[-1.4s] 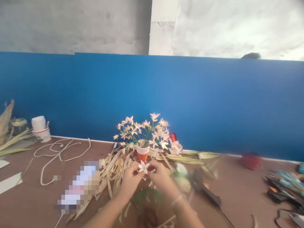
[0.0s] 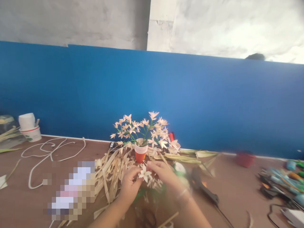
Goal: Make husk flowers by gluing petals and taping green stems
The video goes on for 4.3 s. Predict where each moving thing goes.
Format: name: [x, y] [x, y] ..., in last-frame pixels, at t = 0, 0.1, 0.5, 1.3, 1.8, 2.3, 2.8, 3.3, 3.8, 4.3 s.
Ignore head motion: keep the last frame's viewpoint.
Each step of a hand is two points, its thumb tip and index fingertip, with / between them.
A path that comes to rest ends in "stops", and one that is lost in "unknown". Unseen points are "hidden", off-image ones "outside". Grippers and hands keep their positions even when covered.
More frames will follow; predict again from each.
small cream husk flower: [145, 174] [143, 171] [142, 169] [145, 165] [143, 163] [148, 167] stops
black hot glue gun: [201, 186] [201, 186] [201, 186] [201, 172] [158, 179] [160, 182] stops
left hand: [142, 175]/[145, 175] [141, 173]/[143, 173] [142, 172]/[142, 171] [147, 171]/[146, 173] [146, 171]/[146, 172] [149, 176]/[147, 177] stops
right hand: [147, 164]/[147, 173] [147, 166]/[149, 175] [149, 171]/[149, 174] [197, 178]/[195, 170] [156, 182]/[157, 185] [157, 184]/[158, 187] [158, 184]/[160, 188] [159, 186]/[160, 189] stops

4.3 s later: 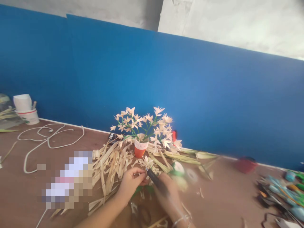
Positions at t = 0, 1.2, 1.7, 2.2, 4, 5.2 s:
small cream husk flower: [147, 163] [148, 164] [147, 164] [147, 163] [140, 156] [148, 164]
black hot glue gun: [158, 182] [158, 181] [157, 182] [157, 182] [200, 175] [202, 188]
green floral tape strip: [146, 189] [146, 189] [146, 189] [146, 189] [146, 189] [146, 180]
left hand: [148, 173]/[145, 175] [149, 174]/[146, 176] [148, 174]/[146, 175] [148, 173]/[145, 175] [141, 166]/[139, 166] [149, 176]/[147, 178]
right hand: [157, 184]/[158, 188] [157, 183]/[158, 188] [157, 184]/[159, 189] [157, 184]/[158, 189] [186, 178]/[181, 173] [160, 186]/[152, 180]

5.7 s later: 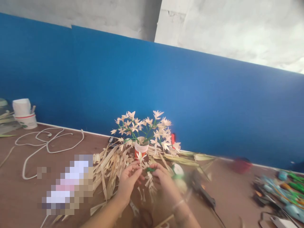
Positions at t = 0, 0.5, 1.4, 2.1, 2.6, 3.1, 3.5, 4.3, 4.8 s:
small cream husk flower: [141, 158] [137, 157] [144, 163] [145, 164] [146, 164] [146, 164] [144, 164] [150, 165] [144, 167]
green floral tape strip: [150, 170] [148, 174] [147, 171] [147, 172] [147, 172] [147, 172] [147, 169] [148, 175] [156, 178]
left hand: [143, 169]/[142, 171] [142, 167]/[140, 169] [146, 173]/[144, 172] [149, 175]/[146, 175] [148, 174]/[147, 176] [147, 172]/[147, 177] [147, 171]/[146, 175] [147, 173]/[148, 172] [147, 173]/[146, 174]
right hand: [153, 175]/[151, 169] [147, 176]/[147, 174] [150, 172]/[150, 176] [148, 170]/[150, 177] [148, 170]/[148, 176] [150, 168]/[151, 169] [150, 171]/[147, 173] [153, 171]/[152, 176] [151, 174]/[149, 178]

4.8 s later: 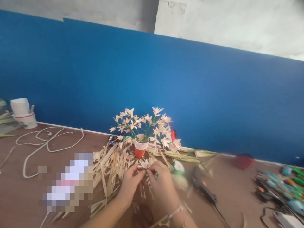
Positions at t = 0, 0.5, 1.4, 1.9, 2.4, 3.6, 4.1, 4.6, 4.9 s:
green floral tape strip: [155, 175] [154, 174] [147, 171] [153, 171] [148, 168] [154, 169] [162, 170] [155, 169] [153, 170]

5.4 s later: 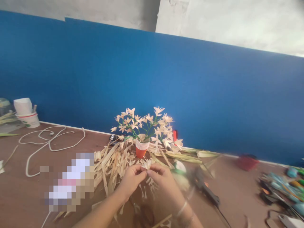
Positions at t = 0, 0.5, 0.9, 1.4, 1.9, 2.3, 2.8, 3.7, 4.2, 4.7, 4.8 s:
small cream husk flower: [147, 165] [155, 162] [150, 163] [149, 167] [149, 167] [149, 166] [150, 173] [152, 172] [151, 174] [150, 171] [150, 171]
green floral tape strip: [171, 171] [150, 166] [148, 169] [149, 176] [156, 177] [150, 172] [151, 168] [157, 174] [151, 180] [150, 184] [150, 183]
left hand: [150, 171]/[148, 175] [145, 167]/[144, 159] [145, 169]/[147, 171] [147, 173]/[146, 173] [149, 169]/[147, 168] [149, 168]/[149, 166] [150, 173]/[150, 173] [150, 172]/[149, 169] [151, 175]/[149, 176] [151, 170]/[147, 172] [151, 170]/[148, 170]
right hand: [147, 171]/[145, 170] [153, 165]/[154, 168] [150, 169]/[150, 168] [153, 172]/[147, 171] [153, 170]/[149, 170] [153, 169]/[150, 170] [151, 177]/[150, 178] [155, 175]/[153, 164] [154, 179]/[151, 170] [154, 174]/[150, 173] [154, 172]/[150, 174]

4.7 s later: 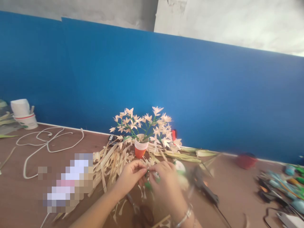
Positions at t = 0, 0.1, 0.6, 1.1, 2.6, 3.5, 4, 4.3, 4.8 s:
small cream husk flower: [149, 171] [149, 171] [149, 171] [149, 172] [153, 185] [148, 168] [154, 185] [148, 170] [148, 168]
green floral tape strip: [149, 184] [149, 183] [149, 179] [149, 182] [149, 180] [152, 177] [147, 180] [151, 178] [151, 177]
left hand: [150, 169]/[146, 172] [150, 170]/[147, 170] [149, 173]/[148, 170] [149, 172]/[146, 173] [150, 177]/[149, 177] [148, 167]/[145, 170] [150, 173]/[148, 176] [147, 167]/[144, 172] [149, 169]/[146, 169]
right hand: [153, 173]/[149, 173] [153, 172]/[149, 174] [150, 175]/[148, 176] [150, 176]/[148, 173] [150, 181]/[149, 183] [151, 171]/[149, 173] [152, 177]/[149, 184] [151, 175]/[147, 169] [151, 170]/[149, 174]

